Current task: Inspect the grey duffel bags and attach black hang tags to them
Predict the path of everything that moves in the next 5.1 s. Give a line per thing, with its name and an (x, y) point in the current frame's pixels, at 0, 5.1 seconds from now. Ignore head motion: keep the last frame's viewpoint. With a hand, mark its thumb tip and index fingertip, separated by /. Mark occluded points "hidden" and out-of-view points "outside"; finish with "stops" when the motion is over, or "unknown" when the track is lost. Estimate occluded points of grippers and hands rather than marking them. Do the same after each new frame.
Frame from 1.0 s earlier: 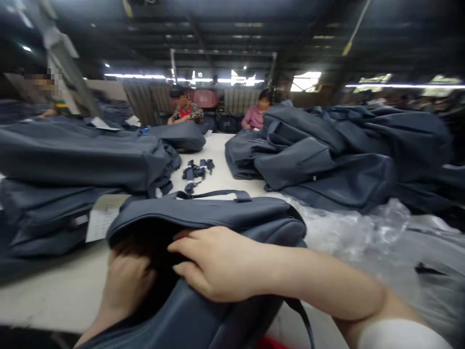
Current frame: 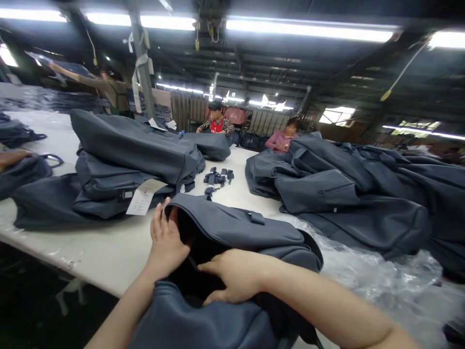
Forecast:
grey duffel bag: (229, 271) (244, 236)

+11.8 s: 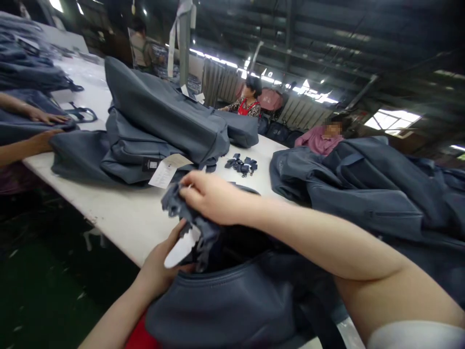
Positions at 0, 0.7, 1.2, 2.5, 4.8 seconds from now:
grey duffel bag: (240, 281) (242, 292) (240, 292) (234, 276) (256, 278)
crumpled white cloth: (182, 249) (172, 267) (162, 283) (162, 264) (172, 298)
left hand: (194, 259)/(192, 229) (188, 259)/(193, 246) (178, 252)/(186, 254) (177, 239)/(181, 243) (175, 308)/(199, 280)
right hand: (182, 192)/(182, 195) (191, 248)/(195, 259) (183, 271)/(180, 264) (180, 244)/(182, 247) (341, 333)/(331, 280)

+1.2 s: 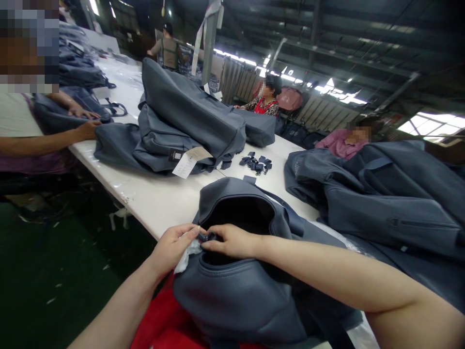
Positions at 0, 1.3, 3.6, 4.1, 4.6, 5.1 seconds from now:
grey duffel bag: (254, 271) (248, 260) (270, 262) (303, 289) (287, 262) (287, 245)
crumpled white cloth: (187, 254) (183, 242) (195, 267) (293, 262) (267, 273) (271, 272)
left hand: (202, 230)/(206, 234) (197, 222)/(199, 226) (196, 277)/(217, 257) (325, 272)/(309, 264) (294, 282)/(298, 274) (288, 288)/(292, 277)
right hand: (204, 247)/(200, 243) (201, 226)/(201, 229) (351, 318)/(344, 272) (347, 325)/(343, 283) (343, 333)/(339, 290) (324, 312)/(319, 289)

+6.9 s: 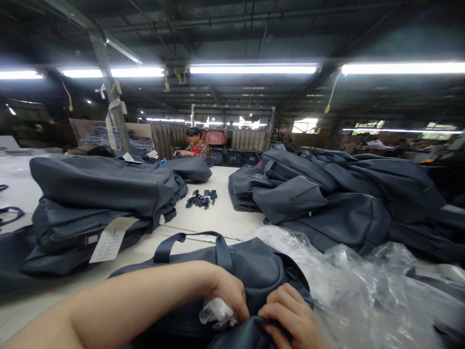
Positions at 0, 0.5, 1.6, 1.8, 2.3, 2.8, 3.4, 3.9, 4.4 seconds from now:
grey duffel bag: (214, 291) (215, 295) (202, 299) (205, 297) (204, 300) (210, 300) (213, 306) (209, 311) (212, 307)
crumpled white cloth: (217, 312) (202, 315) outside outside (90, 331) outside (175, 302) hidden hidden
left hand: (242, 327)/(241, 325) (229, 302)/(235, 305) (104, 314)/(101, 325) (115, 312)/(113, 323) (109, 307)/(108, 302) outside/(172, 287) (228, 328)/(221, 277) (225, 333)/(223, 325) (225, 319)/(211, 306)
right hand: (268, 317)/(264, 323) (260, 342)/(266, 325) (267, 308)/(266, 302) (266, 310)/(267, 303) (266, 312)/(267, 304) (269, 317)/(270, 309) (282, 315)/(280, 303) unknown

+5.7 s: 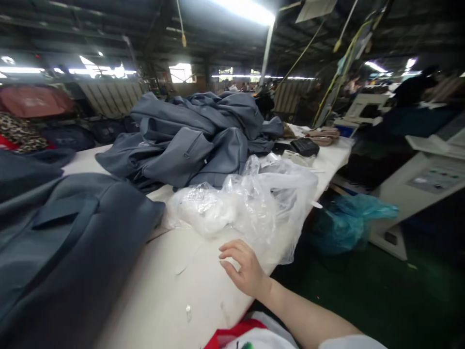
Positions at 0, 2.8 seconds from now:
right hand: (225, 263)/(221, 261) (238, 188)/(240, 196)

